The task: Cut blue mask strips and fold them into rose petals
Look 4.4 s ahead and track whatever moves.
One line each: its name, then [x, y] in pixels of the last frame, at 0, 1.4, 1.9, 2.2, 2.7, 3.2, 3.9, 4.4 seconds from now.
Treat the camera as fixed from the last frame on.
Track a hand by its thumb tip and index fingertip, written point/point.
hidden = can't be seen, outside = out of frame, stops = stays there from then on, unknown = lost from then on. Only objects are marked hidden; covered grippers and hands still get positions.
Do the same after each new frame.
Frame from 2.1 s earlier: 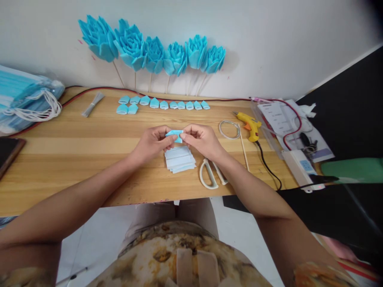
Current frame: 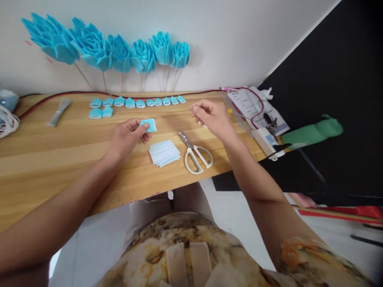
folded blue mask petal: [149, 125] [157, 134] [157, 137] [156, 135] [156, 135] [154, 134] [158, 136] [160, 131]
left hand: [149, 126]/[147, 131] [160, 133]/[155, 138] [161, 135]/[156, 141] [161, 134]/[156, 140] [162, 134]/[156, 139] [161, 133]/[156, 138] [163, 135]/[157, 142] [159, 133]/[155, 141]
right hand: [192, 108]/[190, 113] [181, 130]/[177, 132] [167, 132]/[161, 132] [166, 134]/[160, 134] [164, 136]/[158, 136] [166, 139]/[156, 134] [159, 138]/[154, 125] [161, 134]/[157, 122]

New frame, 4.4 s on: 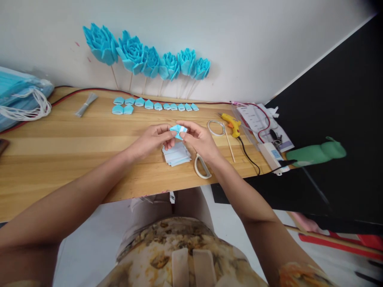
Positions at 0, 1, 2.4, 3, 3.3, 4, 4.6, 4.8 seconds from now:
folded blue mask petal: [178, 132] [178, 132] [177, 130] [181, 137] [181, 139] [179, 139] [178, 131] [178, 127]
left hand: [179, 133]/[173, 140] [178, 135]/[171, 140] [176, 134]/[170, 141] [182, 142]/[173, 149] [184, 144]/[174, 150] [180, 140]/[177, 145] [180, 135]/[171, 141] [180, 133]/[170, 139]
right hand: [179, 134]/[176, 124] [181, 126]/[176, 116] [196, 139]/[195, 139] [190, 133]/[183, 135] [189, 135]/[181, 137] [186, 139]/[178, 140] [180, 133]/[174, 122] [178, 131]/[171, 119]

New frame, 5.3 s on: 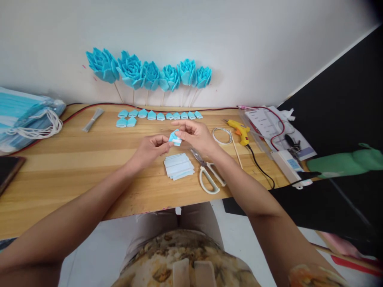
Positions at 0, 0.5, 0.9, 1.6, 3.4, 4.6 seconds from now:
folded blue mask petal: [175, 139] [177, 140] [157, 123] [141, 122] stops
left hand: [176, 144]/[167, 150] [178, 144]/[169, 153] [178, 157]/[180, 164] [171, 160]/[180, 174] unknown
right hand: [174, 134]/[168, 124] [179, 139]/[175, 132] [161, 121]/[162, 119] [143, 118]/[142, 115] [214, 185]/[206, 184] [190, 174]/[187, 167]

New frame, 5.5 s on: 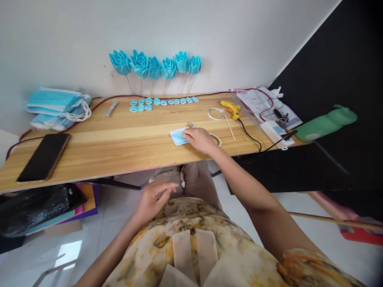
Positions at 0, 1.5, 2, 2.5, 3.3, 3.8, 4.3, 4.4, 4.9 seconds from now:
blue and white mask fabric piece: [180, 136] [207, 125] [207, 122] [187, 118] [177, 109] [179, 116] [174, 103] [172, 103] [160, 105]
right hand: [184, 135]/[184, 140] [212, 123]/[212, 126] [212, 119]/[212, 124] [192, 116]/[192, 121] [183, 106]/[176, 106] [179, 113]/[182, 113] [173, 100]/[171, 93] [172, 101]/[169, 92] [174, 103]/[168, 94]

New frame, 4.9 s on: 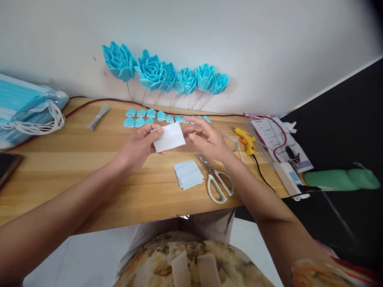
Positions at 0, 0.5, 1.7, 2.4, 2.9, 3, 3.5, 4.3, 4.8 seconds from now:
blue and white mask fabric piece: [169, 137] [175, 138] [173, 143] [175, 143] [179, 145] [180, 146] [181, 143] [180, 143] [175, 140]
left hand: [166, 129]/[162, 134] [175, 130]/[170, 133] [176, 146]/[172, 131] [179, 145]/[174, 131] unknown
right hand: [189, 136]/[182, 121] [191, 144]/[180, 144] [184, 147]/[185, 148] [185, 145]/[183, 137] [181, 153]/[180, 127] [181, 153]/[178, 130] [182, 150]/[179, 134] [183, 149]/[177, 136] [192, 145]/[184, 129]

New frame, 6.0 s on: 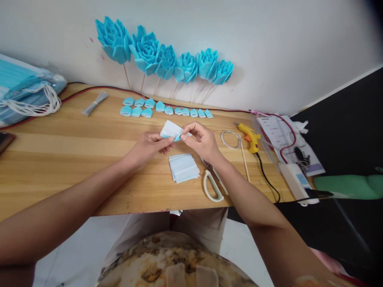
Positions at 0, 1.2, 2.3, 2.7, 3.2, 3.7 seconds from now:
blue and white mask fabric piece: [172, 132] [175, 134] [180, 140] [179, 142] [176, 145] [175, 147]
right hand: [181, 137]/[183, 135] [178, 139]/[174, 127] [177, 140]/[175, 130] [179, 137]/[179, 134] [183, 140]/[178, 142] [183, 141]/[176, 143]

